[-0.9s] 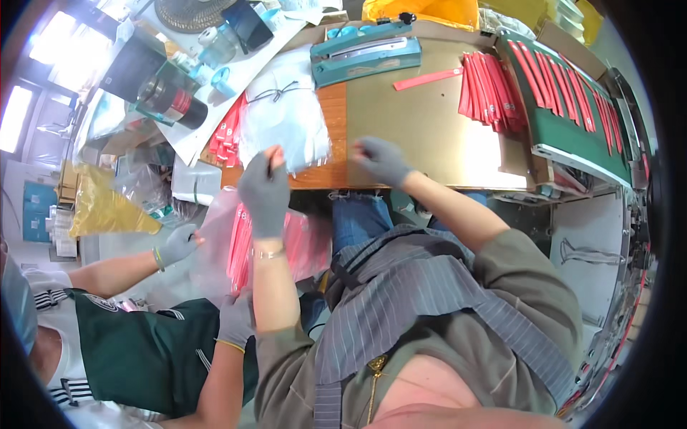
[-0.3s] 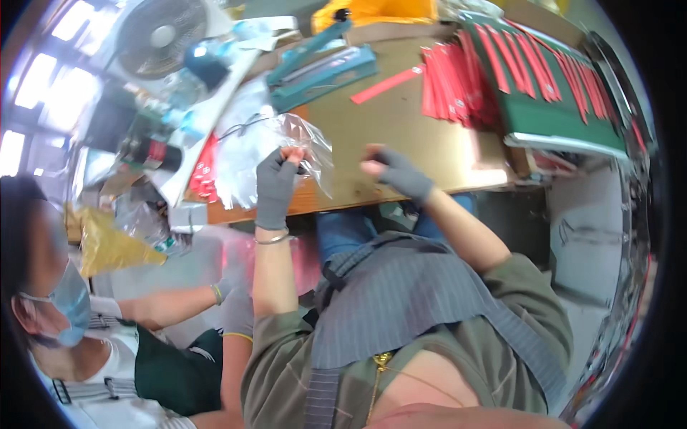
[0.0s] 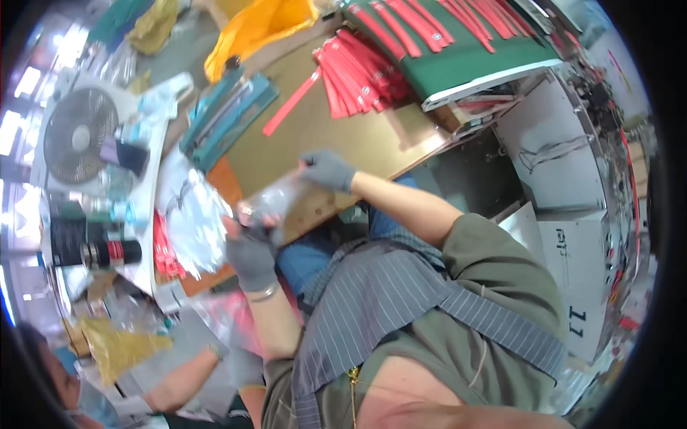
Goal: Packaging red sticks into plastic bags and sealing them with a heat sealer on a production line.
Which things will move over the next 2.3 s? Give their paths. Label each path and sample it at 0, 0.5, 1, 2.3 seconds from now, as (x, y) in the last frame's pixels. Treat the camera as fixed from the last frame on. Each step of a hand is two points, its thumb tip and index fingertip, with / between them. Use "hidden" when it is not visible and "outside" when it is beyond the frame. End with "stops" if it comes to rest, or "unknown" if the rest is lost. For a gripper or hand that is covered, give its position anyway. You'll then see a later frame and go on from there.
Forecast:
clear plastic bag: (270, 201) (239, 141) (259, 142) (261, 135)
red stick: (291, 103) (299, 96) (323, 105) (323, 105)
red stick: outside outside outside (361, 45)
left hand: (227, 216)/(247, 204) (290, 126)/(278, 119) (303, 136)/(300, 132) (302, 114)/(285, 103)
right hand: (296, 173)/(305, 172) (330, 79)/(351, 57) (362, 9)/(363, 4) (358, 175)/(357, 155)

